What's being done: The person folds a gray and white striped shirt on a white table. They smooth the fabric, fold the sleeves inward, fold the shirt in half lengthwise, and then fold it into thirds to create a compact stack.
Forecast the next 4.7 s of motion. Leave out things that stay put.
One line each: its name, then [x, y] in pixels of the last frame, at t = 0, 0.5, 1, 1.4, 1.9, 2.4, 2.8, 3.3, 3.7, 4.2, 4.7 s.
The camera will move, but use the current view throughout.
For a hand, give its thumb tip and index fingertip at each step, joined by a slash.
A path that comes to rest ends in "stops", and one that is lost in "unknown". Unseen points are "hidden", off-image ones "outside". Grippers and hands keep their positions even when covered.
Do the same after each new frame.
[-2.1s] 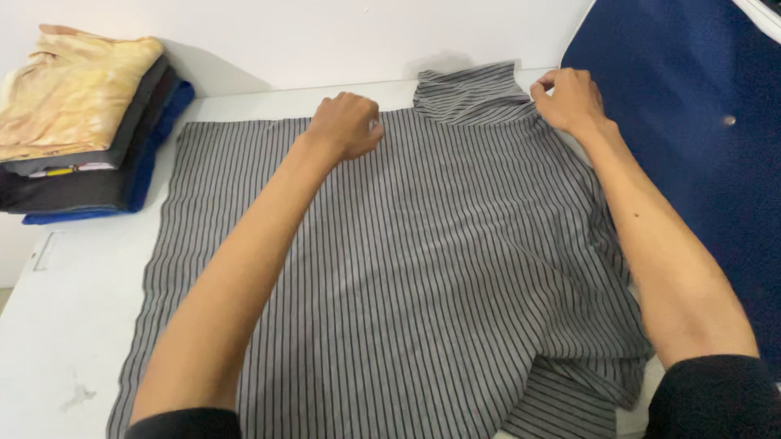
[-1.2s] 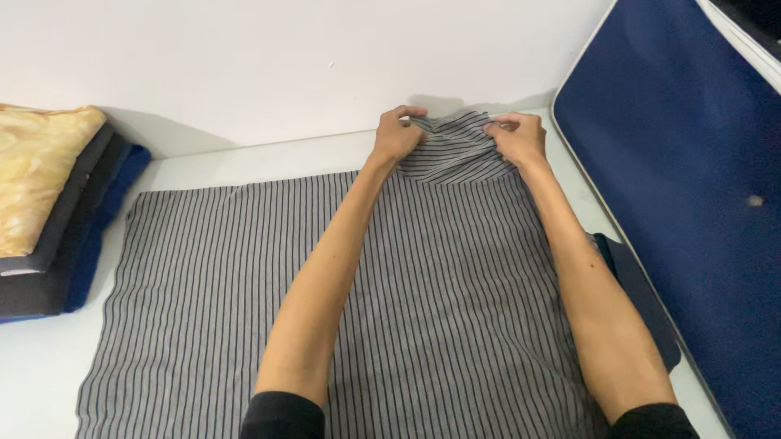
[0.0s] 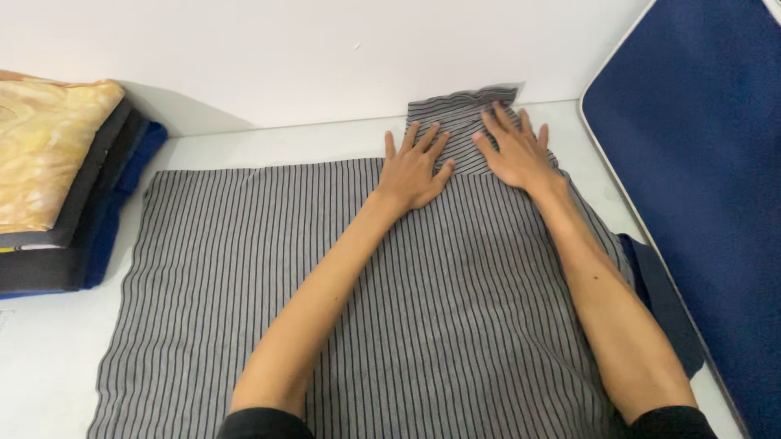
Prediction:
gray striped shirt: [384, 307] [386, 307] [395, 309] [387, 317] [378, 321] [382, 318] [385, 316] [389, 310] stops
left hand: [451, 163]/[444, 133] [450, 165]/[441, 132] [399, 172]/[393, 141] [211, 207]/[199, 180] [242, 204]/[224, 176] [222, 201]/[196, 175] [213, 199]/[169, 181] [178, 187]/[153, 160] [172, 165]/[161, 154] [147, 150]/[153, 155] [130, 151]/[143, 157]
right hand: [478, 138]/[484, 112] [495, 128]/[505, 108] [466, 149]/[463, 126] [463, 146]/[465, 127] [416, 205]/[412, 174] [494, 180]/[504, 150] [496, 180]/[505, 148] [452, 166]/[453, 145] [411, 166]/[412, 147] [414, 158]/[419, 147] [413, 153]/[425, 136]

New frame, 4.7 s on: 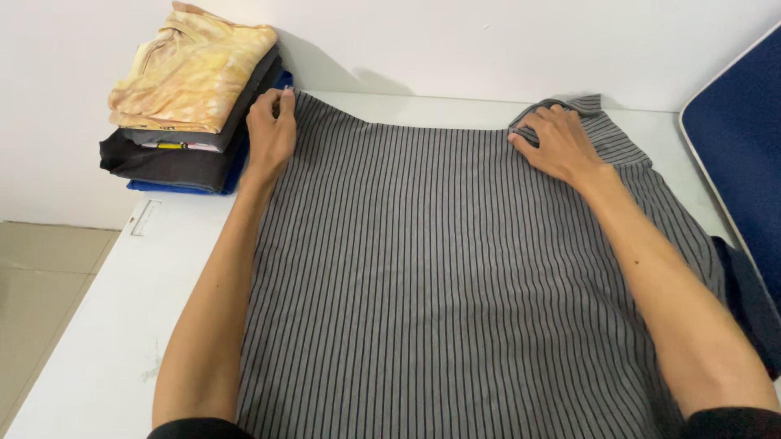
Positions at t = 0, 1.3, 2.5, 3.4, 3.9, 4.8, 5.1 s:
left hand: [287, 92]/[289, 101] [261, 196]/[253, 200] [309, 171]/[295, 162] [293, 177]/[305, 153] [279, 176]/[296, 145] [331, 180]/[305, 151] [332, 180]/[307, 150]
right hand: [513, 140]/[525, 127] [544, 220]/[547, 204] [532, 203]/[537, 173] [486, 220]/[481, 205] [488, 211]/[474, 204] [427, 201]/[422, 165] [396, 198]/[397, 164]

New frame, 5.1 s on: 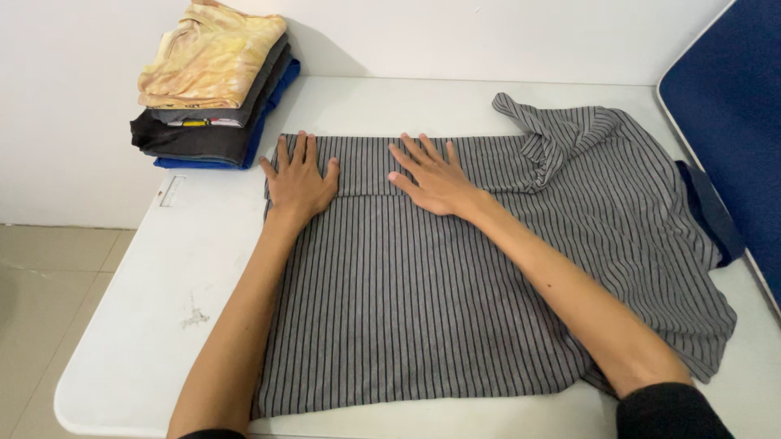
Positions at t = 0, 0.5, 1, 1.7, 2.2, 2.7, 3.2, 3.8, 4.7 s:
gray striped shirt: [473, 250] [467, 253] [451, 253] [449, 253] [448, 246] [449, 245] [438, 249] stops
left hand: [332, 163]/[307, 135] [332, 166]/[307, 139] [336, 166]/[310, 140] [333, 166]/[313, 138] [336, 163]/[316, 136] [340, 156]/[320, 131] [544, 137]/[508, 147] [561, 128]/[565, 109] [522, 158]/[522, 127]
right hand: [393, 177]/[394, 147] [474, 165]/[472, 140] [586, 168]/[600, 139] [579, 183]/[597, 157] [582, 168]/[600, 138] [584, 165]/[595, 135] [585, 167]/[598, 135] [613, 140]/[608, 128] [641, 163]/[638, 131]

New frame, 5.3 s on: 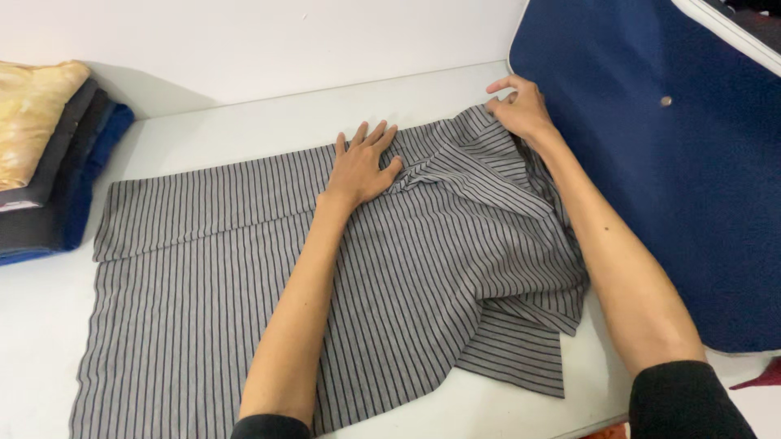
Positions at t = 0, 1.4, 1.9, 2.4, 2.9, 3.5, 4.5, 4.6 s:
gray striped shirt: [339, 266] [342, 261] [341, 262] [343, 270] [361, 264] [355, 258] [340, 235] [338, 236]
left hand: [397, 162]/[390, 128] [405, 163]/[399, 125] [403, 166]/[398, 129] [400, 168]/[392, 129] [238, 174]/[198, 150] [217, 174]/[152, 159] [446, 142]/[432, 122] [443, 141]/[429, 122]
right hand: [492, 110]/[491, 96] [469, 138]/[457, 118] [461, 135]/[469, 113] [421, 144]/[417, 129] [469, 141]/[476, 114] [463, 136]/[476, 108] [490, 167]/[493, 139] [492, 166]/[495, 143]

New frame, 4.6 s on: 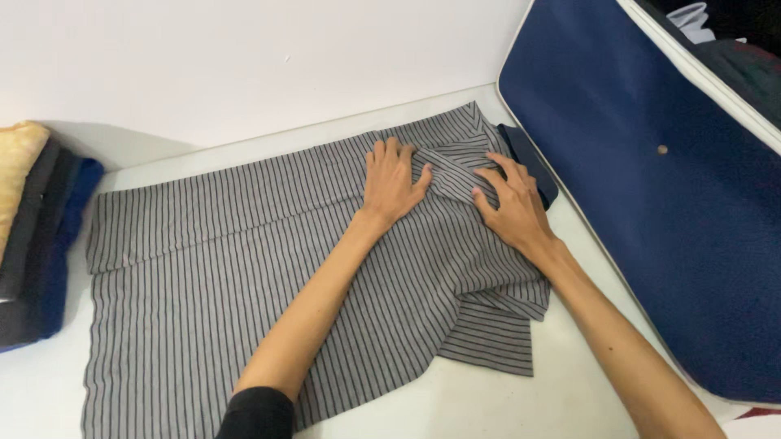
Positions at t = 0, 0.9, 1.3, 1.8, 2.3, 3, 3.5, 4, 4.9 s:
left hand: [427, 167]/[412, 147] [411, 211]/[421, 198] [402, 221]/[412, 205] [454, 237]/[449, 214] [462, 227]/[456, 209] [448, 193]/[433, 196] [407, 182]/[400, 146] [411, 189]/[413, 157] [379, 183]/[369, 193]
right hand: [477, 192]/[479, 169] [504, 214]/[502, 204] [493, 222]/[485, 203] [487, 208]/[483, 200] [494, 173]/[506, 167] [496, 183]/[482, 156] [490, 195]/[486, 158] [446, 161]/[440, 135] [441, 179]/[443, 151]

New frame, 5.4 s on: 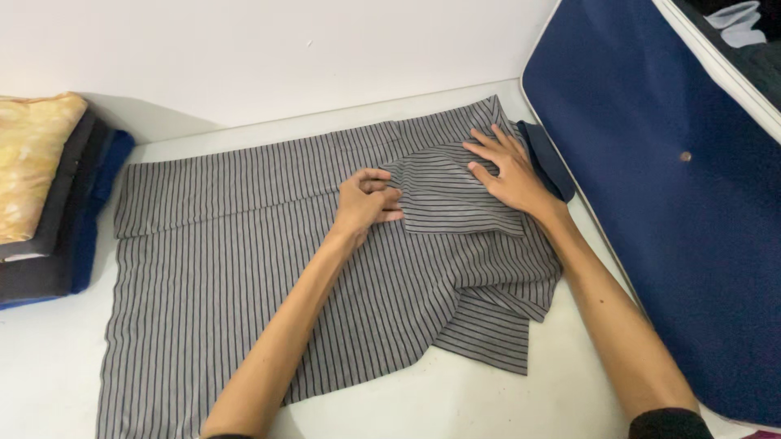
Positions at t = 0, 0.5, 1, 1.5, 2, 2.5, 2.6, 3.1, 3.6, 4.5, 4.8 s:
gray striped shirt: [334, 256] [333, 252] [334, 251] [331, 249] [334, 248] [336, 257] [338, 258] [345, 259] [340, 258] [322, 257] [315, 249]
left hand: [397, 191]/[388, 176] [403, 206]/[403, 189] [480, 237]/[478, 219] [495, 226]/[488, 221] [444, 189]/[432, 153] [446, 201]/[431, 158] [446, 201]/[433, 159] [448, 199]/[434, 159] [301, 153]/[277, 128] [383, 190]/[386, 175] [424, 242]/[422, 219]
right hand: [469, 168]/[464, 146] [472, 163]/[464, 145] [466, 171]/[464, 145] [468, 163]/[464, 143] [465, 171]/[466, 138] [465, 143]/[480, 117] [451, 143]/[461, 118] [458, 142]/[470, 111] [457, 144]/[483, 108] [445, 185]/[444, 169] [454, 206]/[453, 198]

